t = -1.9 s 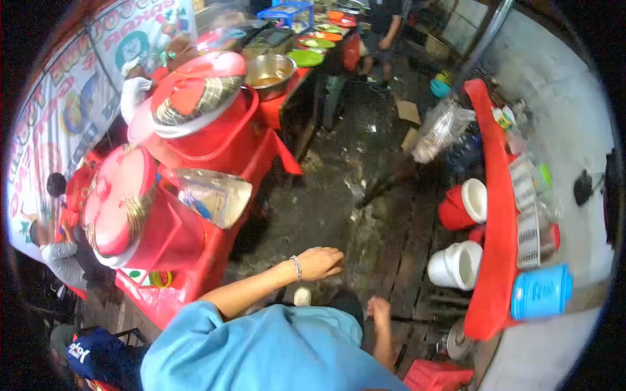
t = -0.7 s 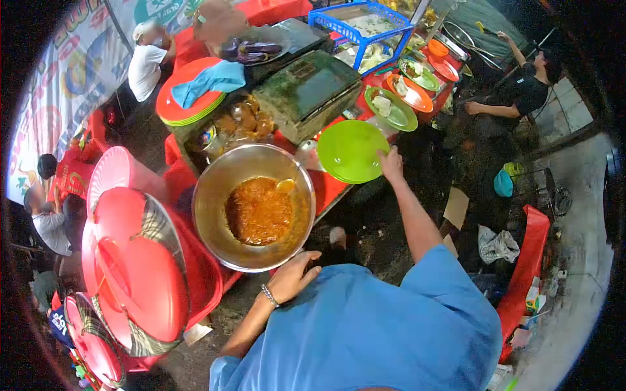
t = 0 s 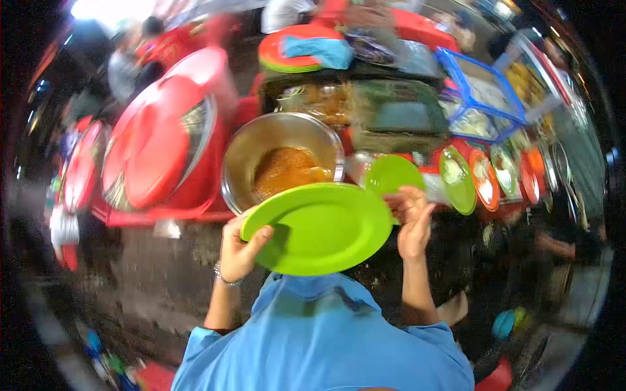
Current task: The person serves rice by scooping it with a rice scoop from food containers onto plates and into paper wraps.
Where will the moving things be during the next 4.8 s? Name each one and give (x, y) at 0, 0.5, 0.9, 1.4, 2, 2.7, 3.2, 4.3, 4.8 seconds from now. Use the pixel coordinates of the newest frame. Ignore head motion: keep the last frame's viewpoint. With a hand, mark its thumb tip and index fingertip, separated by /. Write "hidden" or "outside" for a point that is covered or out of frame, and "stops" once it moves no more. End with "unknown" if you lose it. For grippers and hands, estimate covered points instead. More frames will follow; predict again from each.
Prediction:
green plastic plate: (317, 228) (160, 298) (133, 282) (130, 260) (129, 231) (134, 232) (133, 230) (119, 208) (121, 199)
large red lid with plaid cloth: (155, 143) (152, 146) (96, 164) (91, 168) (86, 173) stops
orange rice scoop: hidden hidden hidden (197, 170) (197, 173) (196, 147) (190, 168) (119, 155) (123, 198)
left hand: (271, 227)/(272, 221) (144, 297)/(154, 297) (123, 293)/(131, 289) unknown
right hand: (432, 203)/(402, 187) (130, 139)/(139, 120) (78, 148)/(81, 132) unknown

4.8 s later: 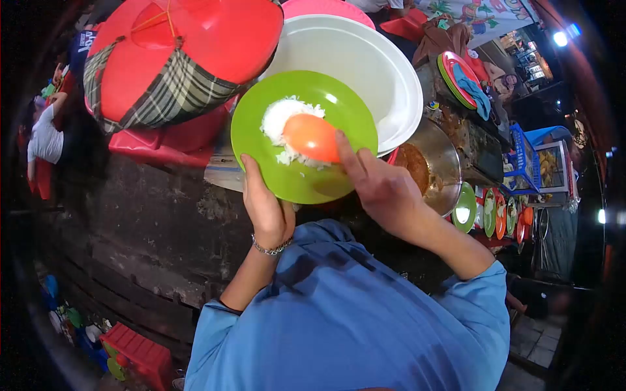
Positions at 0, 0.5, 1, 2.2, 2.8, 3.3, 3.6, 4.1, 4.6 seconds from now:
green plastic plate: (304, 137) (243, 203) (258, 208) (326, 155) (319, 136) (315, 132) (310, 129) (291, 145) (218, 238)
large red lid with plaid cloth: (181, 54) (181, 54) (181, 54) (181, 54) (181, 54) (181, 54) (181, 54) (181, 54) (193, 35)
orange rice scoop: (315, 138) (318, 103) (295, 154) (347, 137) (366, 115) (376, 123) (384, 101) (391, 79) (335, 108)
left hand: (241, 156)/(262, 135) (190, 237)/(200, 220) (212, 248)/(218, 230) (262, 171)/(282, 145) (251, 154)/(275, 131) (249, 150)/(269, 129) (243, 153)/(264, 130) (222, 177)/(244, 151) (180, 279)/(184, 253)
right hand: (367, 175)/(347, 132) (335, 98)/(333, 99) (311, 159)/(312, 160) (397, 177)/(386, 138) (411, 141)/(386, 108) (425, 130)/(395, 107) (437, 112)/(407, 90) (431, 93)/(405, 69) (173, 35)/(176, 14)

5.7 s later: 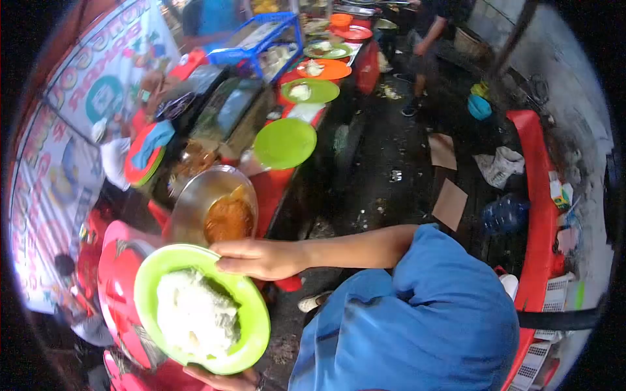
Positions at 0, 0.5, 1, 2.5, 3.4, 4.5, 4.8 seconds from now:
green plastic plate: (202, 309) (458, 97) (444, 104) (500, 46) (460, 10) outside outside
left hand: (188, 370)/(183, 348) (381, 204)/(364, 195) (377, 98)/(377, 103) (447, 87)/(442, 91) (431, 25)/(429, 28) outside outside
right hand: (219, 266)/(203, 265) (457, 136)/(451, 134) (464, 140)/(461, 140) (510, 71)/(509, 72) (470, 30)/(469, 32) (398, 7)/(396, 8) (390, 4)/(388, 4)

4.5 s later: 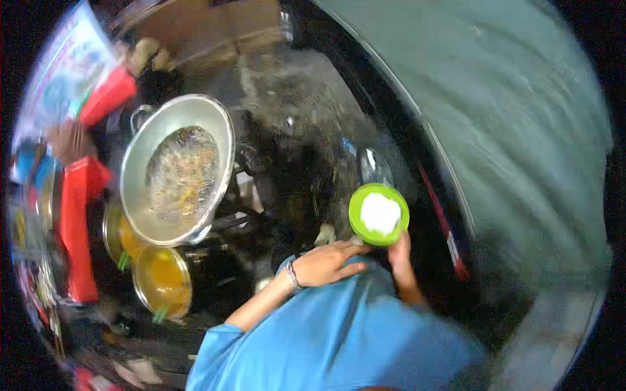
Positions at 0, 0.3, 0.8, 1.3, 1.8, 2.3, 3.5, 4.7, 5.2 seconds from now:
green plastic plate: (379, 214) (390, 151) (315, 59) (248, 24) (161, 46) (113, 80) (102, 71) hidden hidden
left hand: (364, 267)/(365, 252) (406, 164)/(404, 158) (360, 27)/(358, 27) (252, 98)/(254, 104) (226, 86)/(227, 88) (149, 50)/(151, 52) (135, 59)/(136, 60) (317, 53)/(318, 58) (384, 104)/(382, 106)
right hand: (401, 226)/(397, 220) (409, 181)/(405, 177) (357, 89)/(353, 89) (275, 34)/(273, 36) (177, 56)/(176, 58) (124, 83)/(124, 86) (132, 102)/(132, 103) (284, 101)/(282, 103) (369, 193)/(369, 198)

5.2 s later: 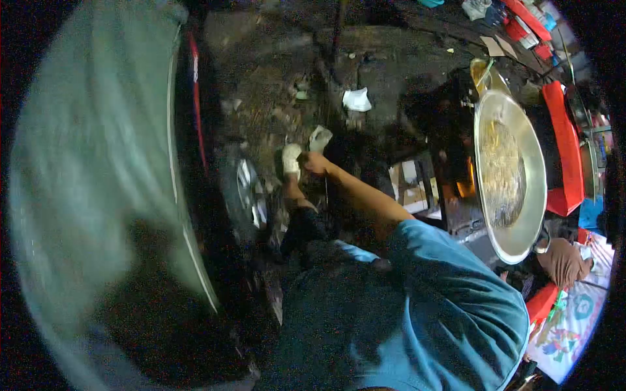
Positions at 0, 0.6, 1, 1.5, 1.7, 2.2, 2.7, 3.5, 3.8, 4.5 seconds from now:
left hand: (260, 293)/(261, 292) (290, 35)/(287, 39) outside outside outside (495, 14)/(491, 15) (557, 51)/(556, 52) (579, 97)/(577, 99) (583, 108)/(582, 107) (579, 97)/(578, 96)
right hand: (304, 166)/(303, 161) (415, 44)/(417, 48) (423, 61)/(422, 64) (492, 49)/(492, 51) (512, 44)/(510, 46) (541, 58)/(539, 59) (547, 80)/(546, 83) (570, 98)/(569, 99) (574, 98)/(573, 99) (567, 95)/(564, 95)

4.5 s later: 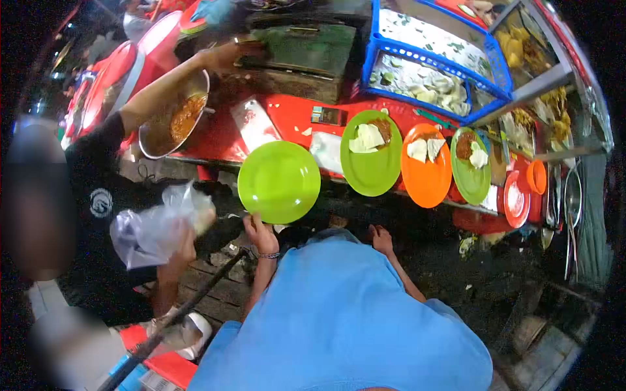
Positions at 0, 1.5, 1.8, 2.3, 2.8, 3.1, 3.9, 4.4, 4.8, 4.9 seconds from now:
green plastic plate: (279, 182) (279, 154) stops
large red lid with plaid cloth: (106, 86) (106, 86) (106, 86) (106, 86) (102, 97) (105, 96) (76, 111) (64, 120) stops
brown paper wrap: hidden hidden hidden hidden hidden hidden (122, 159) (92, 180) (75, 187) (75, 189)
left hand: (253, 212)/(255, 213) (214, 180)/(220, 178) (190, 201)/(190, 201) (145, 167)/(136, 162) (134, 168)/(135, 161) (137, 164)/(135, 164) (117, 166)/(117, 165) (97, 178)/(97, 177) (66, 161)/(68, 155) (63, 161)/(66, 156)
right hand: (372, 226)/(373, 228) (373, 236)/(371, 234) (312, 218)/(310, 215) (83, 98)/(85, 88) (90, 94)/(95, 88) (92, 89)/(98, 86) (64, 106)/(67, 98) (70, 156)/(72, 145) (76, 188)/(82, 186) (80, 188)/(86, 187)

